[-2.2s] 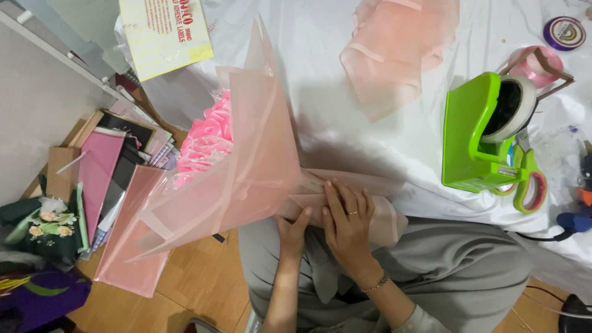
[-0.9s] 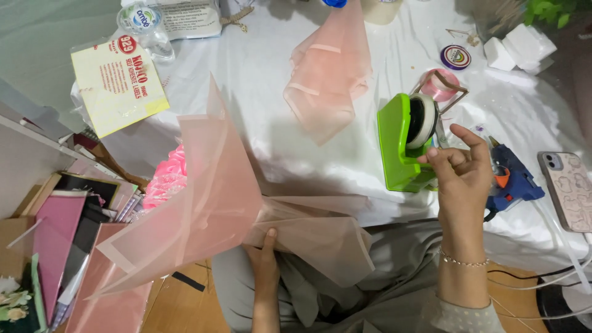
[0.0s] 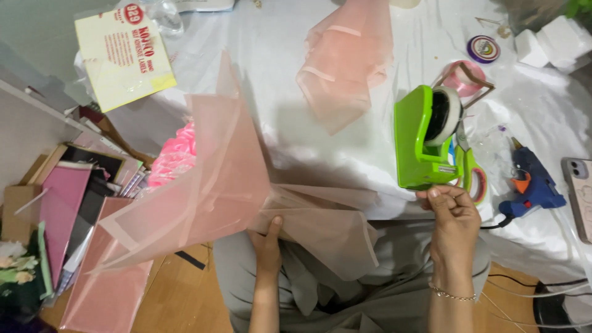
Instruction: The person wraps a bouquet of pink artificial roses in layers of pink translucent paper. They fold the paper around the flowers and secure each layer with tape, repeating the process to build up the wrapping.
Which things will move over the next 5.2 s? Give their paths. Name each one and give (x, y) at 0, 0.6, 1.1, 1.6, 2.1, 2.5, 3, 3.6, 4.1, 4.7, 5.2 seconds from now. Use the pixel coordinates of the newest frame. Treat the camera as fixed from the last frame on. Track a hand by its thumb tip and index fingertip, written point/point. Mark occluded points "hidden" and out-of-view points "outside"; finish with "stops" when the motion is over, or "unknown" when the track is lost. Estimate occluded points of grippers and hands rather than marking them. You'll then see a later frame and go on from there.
pink rose bouquet wrapped in pink paper: (222, 185) (224, 185) (236, 185) (238, 185) (238, 187) (235, 188) (233, 187) (234, 188) (234, 190) (239, 189) (238, 187)
strip of clear tape: (433, 188) (442, 205) (319, 212) (274, 209) hidden hidden hidden hidden hidden hidden hidden
left hand: (278, 217)/(250, 200) (279, 218)/(249, 199) (288, 218)/(254, 199) (292, 218)/(262, 196) (292, 214)/(263, 194) (291, 213)/(262, 193) (290, 216)/(260, 198) (292, 218)/(261, 197) (275, 216)/(249, 201) stops
right hand: (432, 190)/(436, 191) (457, 201)/(463, 202) (329, 217)/(329, 214) (280, 216)/(284, 216) (263, 223)/(273, 217) (260, 222)/(281, 216) (276, 212)/(279, 212) (276, 204)/(284, 205) (276, 200)/(286, 203) (283, 195)/(293, 192) (287, 191)/(292, 192)

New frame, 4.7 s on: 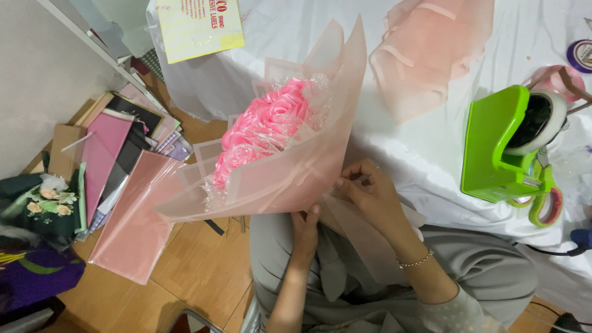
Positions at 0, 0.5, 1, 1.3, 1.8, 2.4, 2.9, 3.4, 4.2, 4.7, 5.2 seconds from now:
pink rose bouquet wrapped in pink paper: (287, 165) (288, 163) (280, 161) (281, 163) (279, 163) (282, 164) (268, 171) (261, 164) (250, 168) stops
folded pink translucent paper sheet: hidden hidden hidden hidden hidden hidden hidden hidden hidden (426, 59) (407, 90)
left hand: (318, 202)/(293, 180) (319, 202)/(294, 179) (318, 197)/(288, 178) (319, 198)/(290, 177) (313, 204)/(285, 177) (295, 210)/(293, 182) (297, 222)/(312, 200) (293, 209)/(305, 189) (301, 204)/(300, 181) stops
right hand: (334, 179)/(342, 178) (340, 176)/(344, 178) (322, 188)/(338, 180) (318, 194)/(338, 180) (314, 204)/(335, 172) (317, 224)/(341, 168) (317, 223)/(326, 174) (338, 238)/(342, 186) (410, 222)/(404, 186) (359, 132)/(387, 101) (430, 100)/(438, 81)

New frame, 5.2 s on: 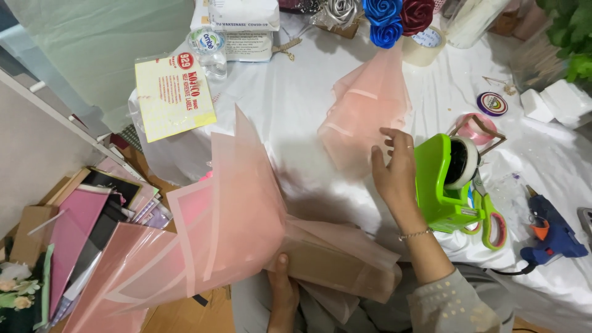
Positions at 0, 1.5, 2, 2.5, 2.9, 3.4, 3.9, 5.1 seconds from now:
pink rose bouquet wrapped in pink paper: (231, 227) (234, 229) (235, 226) (235, 227) (237, 222) (228, 222) (221, 221) (282, 284)
folded pink translucent paper sheet: (356, 143) (353, 172) (362, 190) (340, 257) (335, 250) (340, 258) (340, 255) outside
left hand: (282, 256)/(276, 233) (283, 255)/(272, 230) (283, 254)/(276, 231) (278, 257)/(275, 233) (291, 258)/(275, 231) (284, 258)/(279, 233) (292, 255)/(277, 232) outside/(281, 307)
right hand: (376, 150)/(379, 134) (375, 156)/(371, 132) (396, 225)/(384, 201) (372, 300)/(339, 261) (347, 286)/(335, 253) (321, 260)/(324, 247) (314, 261)/(306, 237) outside

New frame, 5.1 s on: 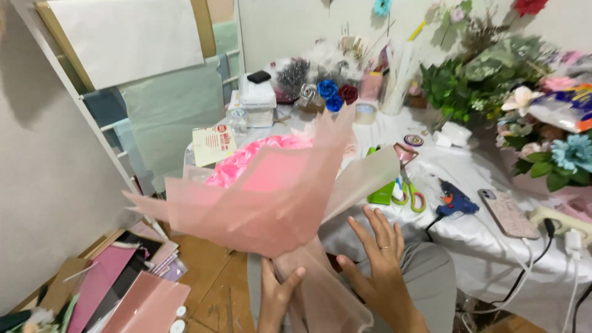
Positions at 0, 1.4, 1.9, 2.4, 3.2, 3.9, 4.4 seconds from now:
pink rose bouquet wrapped in pink paper: (278, 208) (300, 235) (303, 239) (268, 209) (178, 221) (255, 215) (254, 214)
folded pink translucent paper sheet: (322, 291) (329, 317) (328, 320) (287, 282) (235, 325) (300, 317) (299, 305)
left hand: (302, 268)/(278, 238) (321, 297)/(300, 253) (325, 299)/(301, 253) (282, 276)/(262, 224) (208, 287)/(194, 251) (279, 282)/(254, 246) (282, 282)/(255, 245)
right hand: (340, 258)/(349, 222) (338, 291)/(336, 254) (337, 291)/(335, 256) (300, 268)/(301, 236) (220, 271)/(223, 234) (292, 260)/(287, 235) (285, 259)/(290, 236)

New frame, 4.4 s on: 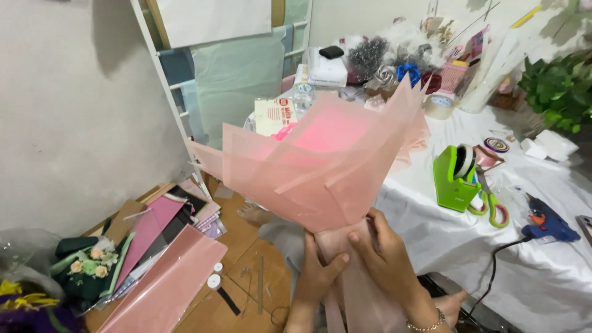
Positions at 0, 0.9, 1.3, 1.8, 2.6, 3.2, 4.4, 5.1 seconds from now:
pink rose bouquet wrapped in pink paper: (324, 185) (321, 185) (335, 188) (335, 189) (334, 185) (337, 190) (319, 191) (331, 194)
folded pink translucent paper sheet: (361, 282) (361, 284) (370, 291) (373, 289) (371, 285) (374, 289) (356, 296) (364, 295)
strip of clear tape: hidden hidden hidden hidden (463, 201) (423, 227) (346, 232) (363, 236)
left hand: (346, 256)/(318, 216) (341, 246)/(318, 216) (354, 251)/(335, 219) (358, 250)/(341, 221) (359, 247)/(341, 219) (358, 252)/(340, 223) (351, 247)/(309, 216) (356, 255)/(321, 219)
right hand: (353, 235)/(357, 213) (399, 219)/(386, 210) (478, 180)/(478, 173) (473, 171)/(485, 164) (463, 201)/(465, 207) (426, 225)/(428, 226) (349, 244)/(358, 234) (360, 241)/(385, 239)

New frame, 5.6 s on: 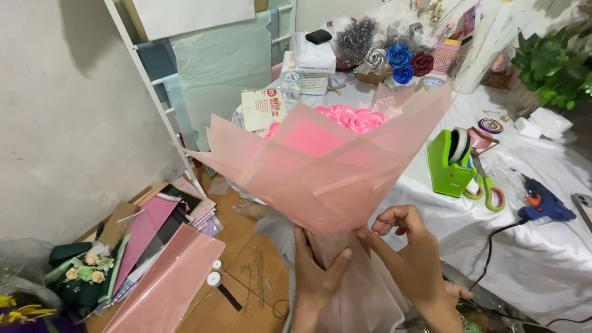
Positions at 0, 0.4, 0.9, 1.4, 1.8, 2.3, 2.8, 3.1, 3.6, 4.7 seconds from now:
pink rose bouquet wrapped in pink paper: (324, 185) (309, 183) (326, 187) (300, 194) (262, 176) (248, 181) (252, 177) (254, 174) (255, 172) (218, 194)
folded pink translucent paper sheet: (361, 287) (352, 289) (360, 295) (338, 298) (314, 291) (293, 272) (296, 268) (298, 266) (303, 273) hidden
folded pink translucent paper sheet: hidden hidden hidden hidden (388, 139) (388, 139) (387, 138) (399, 135) (398, 156) (397, 195)
left hand: (348, 250)/(317, 217) (332, 249)/(305, 209) (342, 254)/(319, 213) (320, 264)/(305, 220) (285, 249)/(281, 217) (266, 249)/(269, 226) unknown
right hand: (363, 233)/(382, 222) (367, 229)/(373, 216) (370, 222)/(376, 232) (366, 216)/(360, 211) (391, 174)/(391, 165) (401, 146)/(396, 137) (397, 136)/(395, 135) (417, 153)/(412, 151) (415, 185)/(415, 178) (428, 198)/(429, 169)

